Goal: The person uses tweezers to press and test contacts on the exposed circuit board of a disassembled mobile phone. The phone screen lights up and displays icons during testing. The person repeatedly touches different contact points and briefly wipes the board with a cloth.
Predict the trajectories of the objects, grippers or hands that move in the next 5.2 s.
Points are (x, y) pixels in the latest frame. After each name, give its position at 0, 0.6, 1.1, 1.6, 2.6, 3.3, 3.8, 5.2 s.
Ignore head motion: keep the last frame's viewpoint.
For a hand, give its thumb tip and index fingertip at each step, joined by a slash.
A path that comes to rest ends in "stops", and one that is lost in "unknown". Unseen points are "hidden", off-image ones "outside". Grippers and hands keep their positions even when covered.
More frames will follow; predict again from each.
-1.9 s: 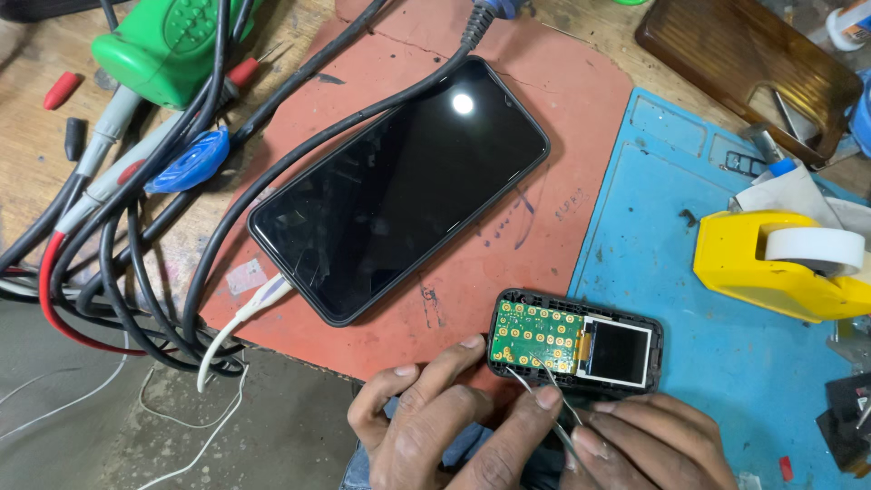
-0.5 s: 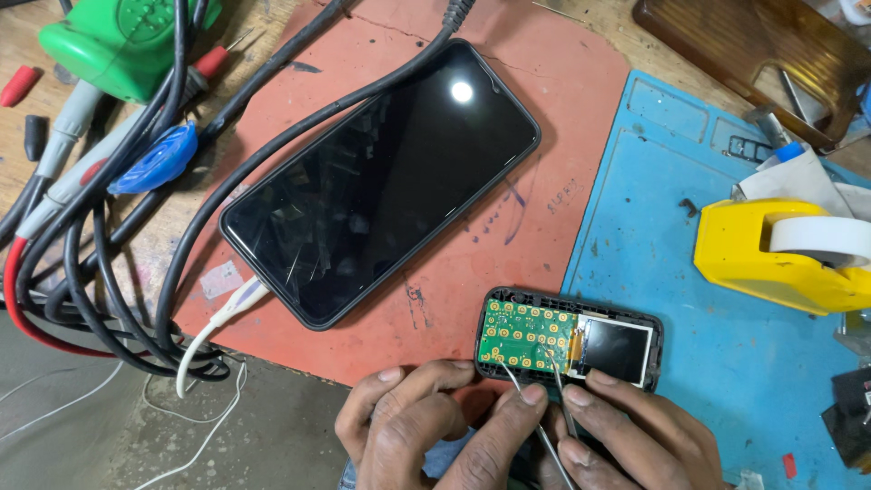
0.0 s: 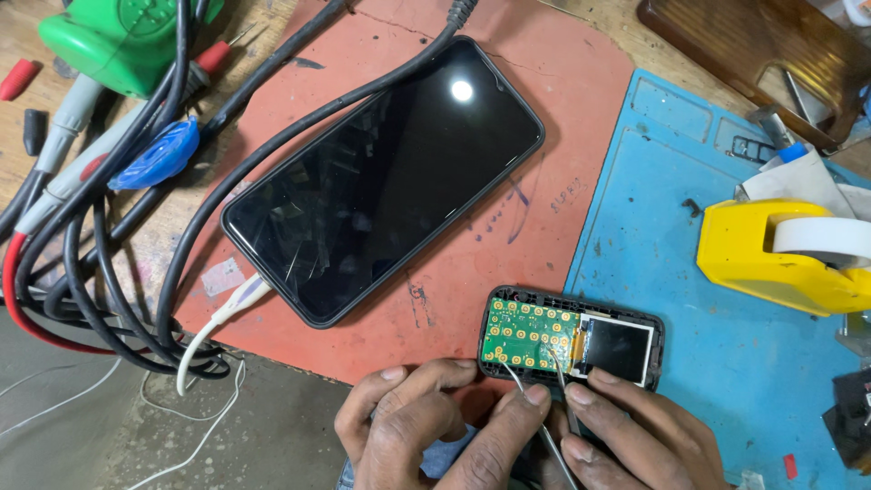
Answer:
disassembled keypad phone: (572, 340) (574, 342) (569, 326) (567, 328) (566, 325) (570, 327) (568, 327) (566, 317)
curved metal tweezers: (558, 430) (568, 425) (575, 430) (572, 431) (606, 429) (591, 428) (592, 434) (577, 427)
left hand: (528, 421)/(536, 394) (533, 396)/(507, 305) (550, 396)/(559, 401) (554, 401)/(573, 420) (574, 411)/(584, 414) (551, 404)/(571, 406) (556, 410)/(567, 422) (559, 410)/(563, 393)
right hand: (572, 447)/(570, 424) (577, 449)/(590, 443) (592, 448)/(589, 389) (590, 454)/(590, 405) (600, 441)/(615, 409) (620, 456)/(605, 422) (610, 459)/(608, 420) (613, 473)/(602, 446)

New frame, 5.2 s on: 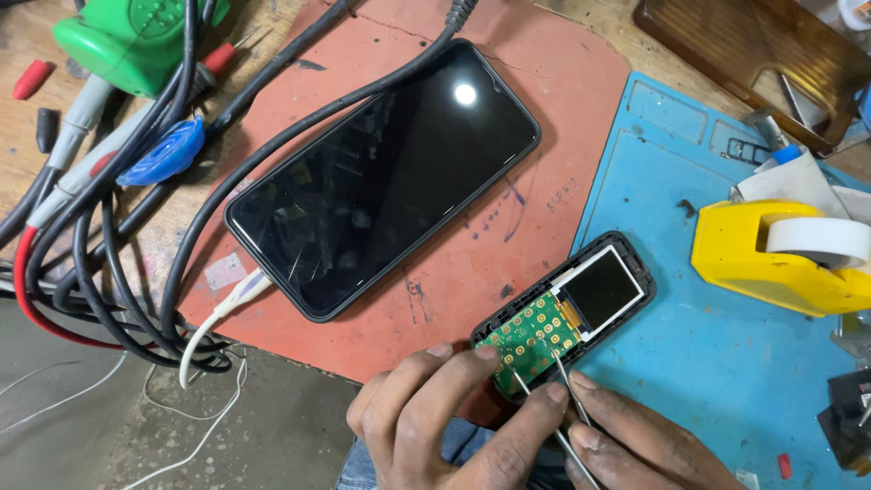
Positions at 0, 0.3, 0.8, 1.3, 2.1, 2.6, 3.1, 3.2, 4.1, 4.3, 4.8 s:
left hand: (556, 408)/(559, 391) (563, 404)/(564, 396) (560, 401)/(563, 394) (549, 407)/(557, 402) (537, 403)/(553, 399) (540, 408)/(551, 388) (552, 402)/(557, 381) (553, 402)/(558, 381) (549, 400)/(561, 379) (554, 403)/(564, 378) (556, 397)/(564, 371)
right hand: (611, 474)/(600, 446) (606, 453)/(602, 413) (588, 469)/(569, 436) (610, 454)/(609, 417) (586, 466)/(601, 429) (607, 466)/(599, 428) (611, 459)/(595, 414) (601, 458)/(587, 414) (605, 460)/(586, 426) (590, 453)/(582, 427) (597, 449)/(591, 425)

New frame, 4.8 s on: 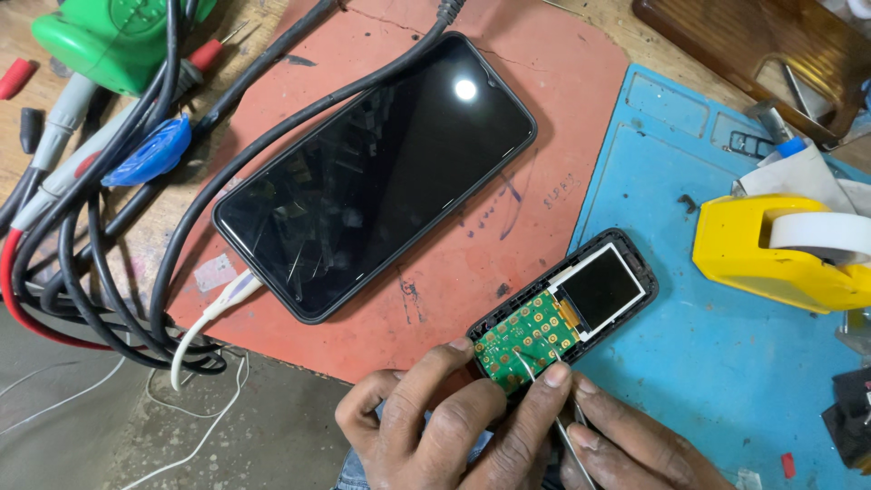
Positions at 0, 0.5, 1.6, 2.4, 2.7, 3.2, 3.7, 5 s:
curved metal tweezers: (573, 425) (574, 424) (583, 409) (570, 420) (569, 420) (562, 418) stops
left hand: (555, 396)/(562, 370) (566, 431)/(536, 384) (536, 389)/(488, 335) (529, 386)/(477, 337) (528, 381)/(480, 343) (530, 384)/(490, 360) (550, 406)/(549, 376) (550, 402)/(541, 365)
right hand: (598, 447)/(591, 423) (611, 456)/(602, 421) (625, 472)/(617, 428) (572, 455)/(581, 428) (581, 456)/(584, 422) (581, 463)/(576, 426) (584, 468)/(573, 429) (590, 459)/(593, 441)

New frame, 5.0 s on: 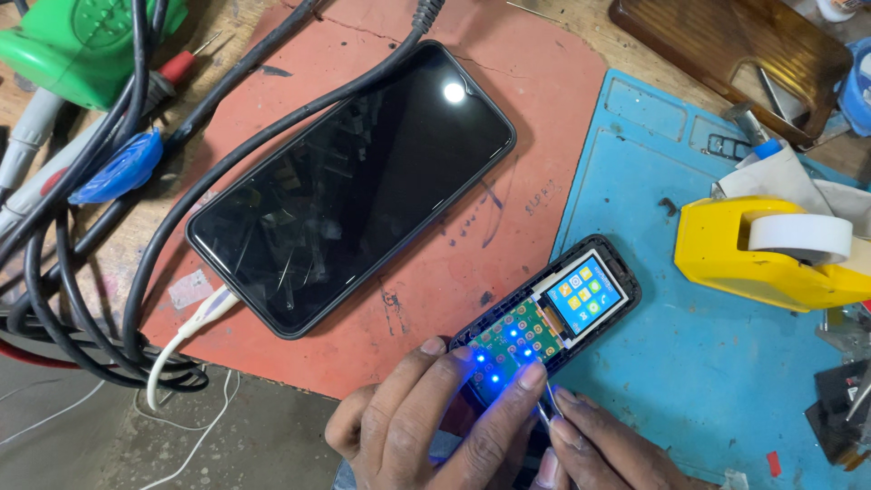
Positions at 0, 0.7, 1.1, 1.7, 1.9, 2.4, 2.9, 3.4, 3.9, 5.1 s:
curved metal tweezers: (554, 415) (551, 414) (550, 413) (545, 408) (544, 406) (545, 406) (546, 405) (548, 403) (575, 407) (566, 407)
left hand: (539, 408)/(529, 371) (522, 404)/(470, 380) (520, 395)/(473, 370) (524, 399)/(473, 373) (529, 392)/(469, 371) (524, 392)/(474, 370) (526, 386)/(471, 374) (524, 389)/(468, 373) (527, 389)/(470, 373) (520, 393)/(474, 372)
right hand: (583, 462)/(585, 443) (583, 456)/(578, 422) (574, 458)/(578, 437) (559, 451)/(561, 418) (562, 453)/(562, 418) (561, 456)/(561, 430) (563, 450)/(566, 427) (564, 460)/(563, 426) (566, 443)/(584, 392) (570, 450)/(577, 410)

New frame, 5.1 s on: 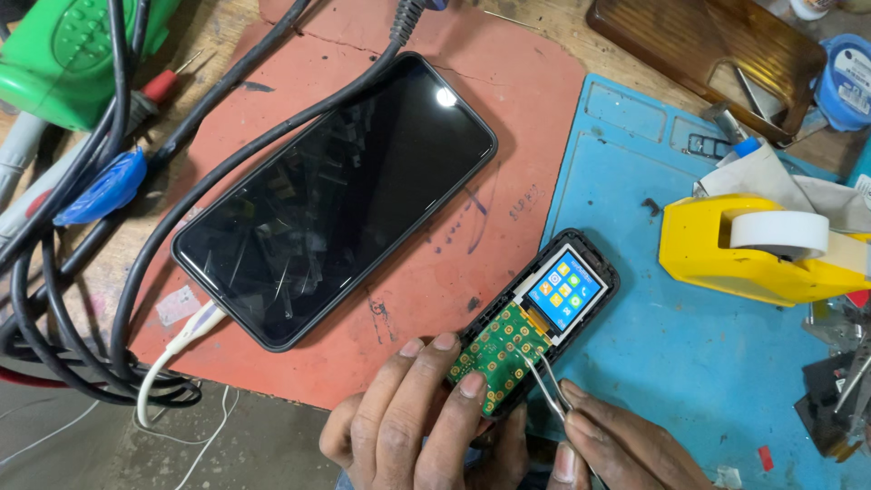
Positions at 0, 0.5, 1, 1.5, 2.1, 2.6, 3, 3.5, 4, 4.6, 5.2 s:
disassembled keypad phone: (533, 323) (530, 320) (525, 317) (525, 318) (522, 318) (522, 320) (524, 321) (521, 319) (521, 318) stops
curved metal tweezers: (562, 408) (557, 402) (547, 402) (541, 398) (542, 401) (538, 397) (537, 394) (563, 408) (554, 409) (559, 412) (553, 400)
left hand: (514, 396)/(466, 378) (522, 394)/(464, 377) (527, 400)/(466, 378) (527, 399)/(465, 376) (522, 399)/(463, 379) (526, 400)/(470, 386) (520, 399)/(467, 384) (523, 393)/(466, 378) (524, 396)/(467, 374) (534, 409)/(466, 384) (512, 411)/(479, 419)
right hand: (567, 452)/(573, 411) (569, 447)/(577, 419) (554, 458)/(556, 421) (563, 449)/(566, 407) (559, 442)/(567, 410) (562, 439)/(563, 413) (561, 450)/(557, 409) (579, 434)/(589, 415) (577, 462)/(576, 428) (582, 445)/(575, 404) (572, 442)/(572, 410)

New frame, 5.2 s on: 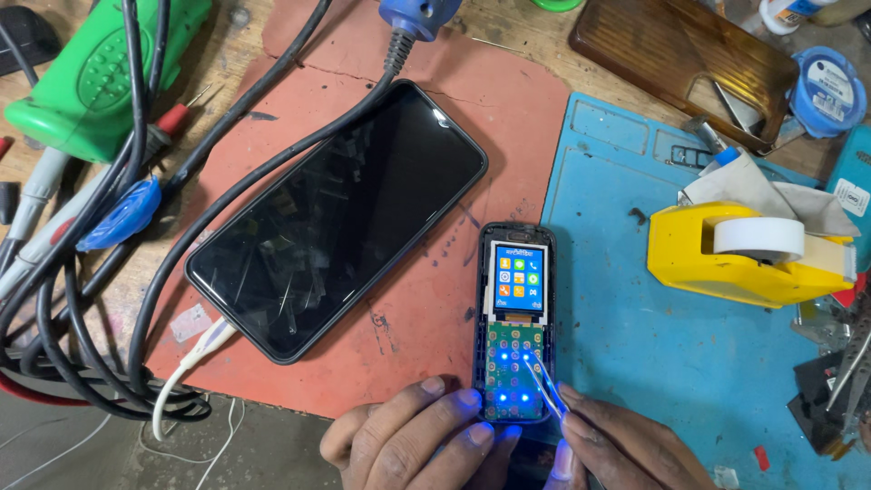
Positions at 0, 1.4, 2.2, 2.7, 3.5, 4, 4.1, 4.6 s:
curved metal tweezers: (555, 407) (538, 402) stops
left hand: (514, 418)/(482, 427) (512, 419)/(481, 427) (510, 417)/(481, 427) (511, 419)/(480, 430) (507, 418)/(480, 427) (523, 411)/(435, 403) stops
right hand: (576, 449)/(575, 417) (552, 445)/(553, 433) (560, 436)/(552, 429) (563, 441)/(562, 428) (552, 436)/(557, 425) (551, 444)/(550, 428) (554, 441)/(560, 425) (559, 446)/(567, 432)

